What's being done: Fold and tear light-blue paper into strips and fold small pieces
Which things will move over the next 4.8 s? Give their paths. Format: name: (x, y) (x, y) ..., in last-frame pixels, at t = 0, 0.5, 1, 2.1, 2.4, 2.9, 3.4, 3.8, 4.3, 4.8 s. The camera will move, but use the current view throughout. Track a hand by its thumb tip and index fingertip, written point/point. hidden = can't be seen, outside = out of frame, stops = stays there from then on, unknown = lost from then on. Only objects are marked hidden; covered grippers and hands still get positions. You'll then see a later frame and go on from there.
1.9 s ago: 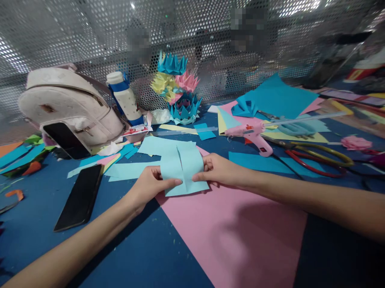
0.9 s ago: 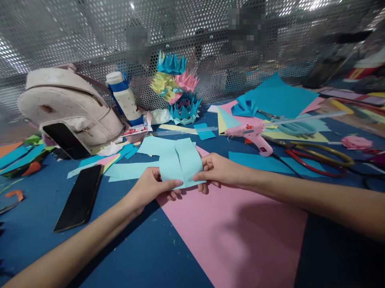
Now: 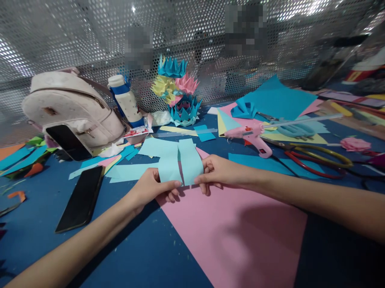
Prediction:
light-blue paper strip: (190, 161) (190, 160) (198, 173) (192, 189) (201, 188) (211, 191) (218, 192) (221, 194) (240, 207) (279, 159)
light-blue paper strip: (169, 164) (176, 167) (182, 169) (146, 171) (145, 171) (140, 169) stops
wide light-blue paper sheet: (153, 147) (153, 147) (153, 147) (153, 147) (153, 147) (153, 147) (175, 153) (173, 154) (166, 150) (207, 231)
left hand: (184, 181)/(178, 190) (185, 178)/(187, 210) (201, 219)/(206, 216) (140, 178)/(151, 162) (132, 171)/(138, 161) (156, 151)/(163, 141) (158, 152)/(160, 143) (158, 152)/(164, 138) (155, 134)/(151, 137) (184, 196)/(189, 181)
right hand: (194, 183)/(200, 186) (196, 181)/(197, 184) (199, 182)/(198, 187) (215, 185)/(198, 176) (225, 181)/(222, 181) (239, 184)/(234, 184) (250, 186)/(244, 187) (252, 192)/(244, 189) (270, 202)/(255, 203) (325, 189)/(275, 142)

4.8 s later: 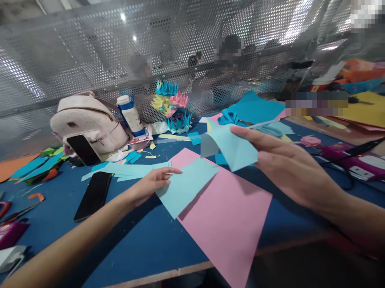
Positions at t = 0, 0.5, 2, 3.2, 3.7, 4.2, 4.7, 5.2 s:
light-blue paper strip: (229, 145) (194, 191) (190, 170) (186, 166) stops
wide light-blue paper sheet: (186, 186) (188, 183) (191, 176) stops
left hand: (177, 180)/(182, 172) (184, 196)/(188, 181) (169, 176)/(166, 168) (164, 169)/(160, 170) stops
right hand: (246, 157)/(228, 136) (207, 248)/(182, 214) (207, 154)/(214, 155) (206, 158)/(209, 155) stops

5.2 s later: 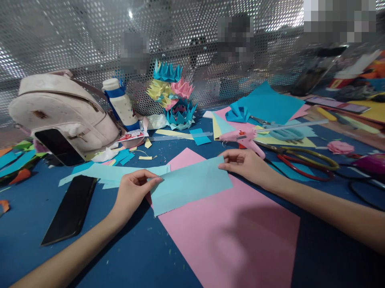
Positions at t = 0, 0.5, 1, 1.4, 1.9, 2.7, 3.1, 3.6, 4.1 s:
light-blue paper strip: (189, 178) (194, 187) (191, 190) (189, 189) hidden hidden hidden hidden hidden
wide light-blue paper sheet: (193, 191) (197, 198) (195, 198) (192, 197) (189, 196) (194, 209) (193, 208) (203, 198) (192, 207)
left hand: (161, 178)/(159, 180) (166, 184)/(165, 188) (167, 187)/(164, 187) (166, 199)/(165, 184) (157, 203)/(164, 202) (161, 217)/(171, 209) (145, 246)/(174, 224) (145, 251)/(168, 228) (147, 249)/(169, 228)
right hand: (216, 166)/(219, 164) (210, 182)/(202, 172) (204, 190)/(196, 178) (204, 192)/(196, 179) (212, 188)/(206, 184) (227, 194)/(216, 194) (215, 238)/(198, 194) (173, 242)/(159, 203) (187, 232)/(181, 193)

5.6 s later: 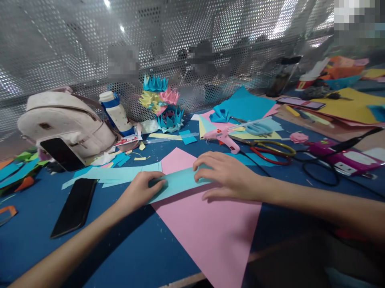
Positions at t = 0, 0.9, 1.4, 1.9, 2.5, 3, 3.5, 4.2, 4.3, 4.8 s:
wide light-blue paper sheet: (183, 182) (181, 178) (180, 178) (181, 180) (182, 174) (181, 176) (181, 175) (181, 174) (181, 174) (182, 178)
left hand: (166, 180)/(165, 188) (165, 178)/(168, 179) (163, 179)/(167, 179) (164, 180)/(167, 176) (158, 177)/(154, 180) (158, 177)/(155, 178) (157, 176)/(155, 177) (156, 177)/(154, 177) (156, 177)/(153, 177) (158, 185)/(158, 178)
right hand: (202, 195)/(199, 182) (198, 164)/(194, 162) (197, 165)/(199, 159) (197, 166)/(198, 158) (200, 162)/(204, 157) (199, 163)/(203, 158) (199, 163)/(203, 157) (201, 159)/(203, 156) (201, 160)/(203, 156) (202, 166)/(202, 164)

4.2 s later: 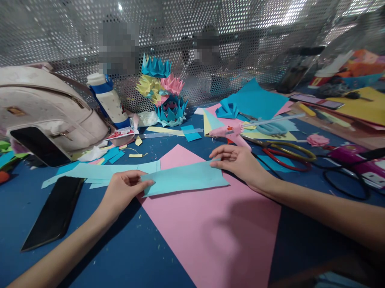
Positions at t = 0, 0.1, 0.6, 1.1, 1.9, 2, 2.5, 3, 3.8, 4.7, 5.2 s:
wide light-blue paper sheet: (183, 178) (184, 177) (185, 183) (191, 199) (183, 192) stops
left hand: (154, 180)/(151, 180) (154, 180)/(150, 179) (156, 190)/(156, 181) (165, 217)/(193, 214) (175, 214)/(190, 203) (175, 213)/(189, 202) (171, 209)/(187, 199) stops
right hand: (209, 162)/(211, 158) (209, 162)/(211, 158) (210, 170)/(209, 167) (206, 185)/(193, 186) (205, 196)/(186, 193) (205, 197)/(185, 193) (205, 195)/(186, 191) (205, 195)/(185, 192) (205, 195)/(186, 190) (205, 192)/(186, 191) (204, 192)/(186, 190)

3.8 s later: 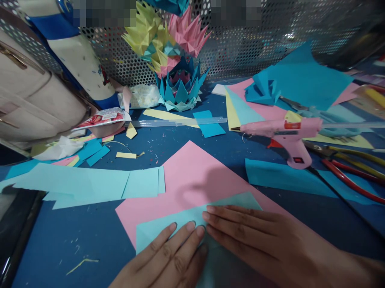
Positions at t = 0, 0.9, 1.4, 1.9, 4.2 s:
wide light-blue paper sheet: (203, 231) (203, 231) (203, 231) (204, 245) (204, 230)
right hand: (245, 253)/(207, 235) (244, 245)/(207, 234) (243, 245)/(207, 234) outside/(214, 239) (254, 225)/(250, 217)

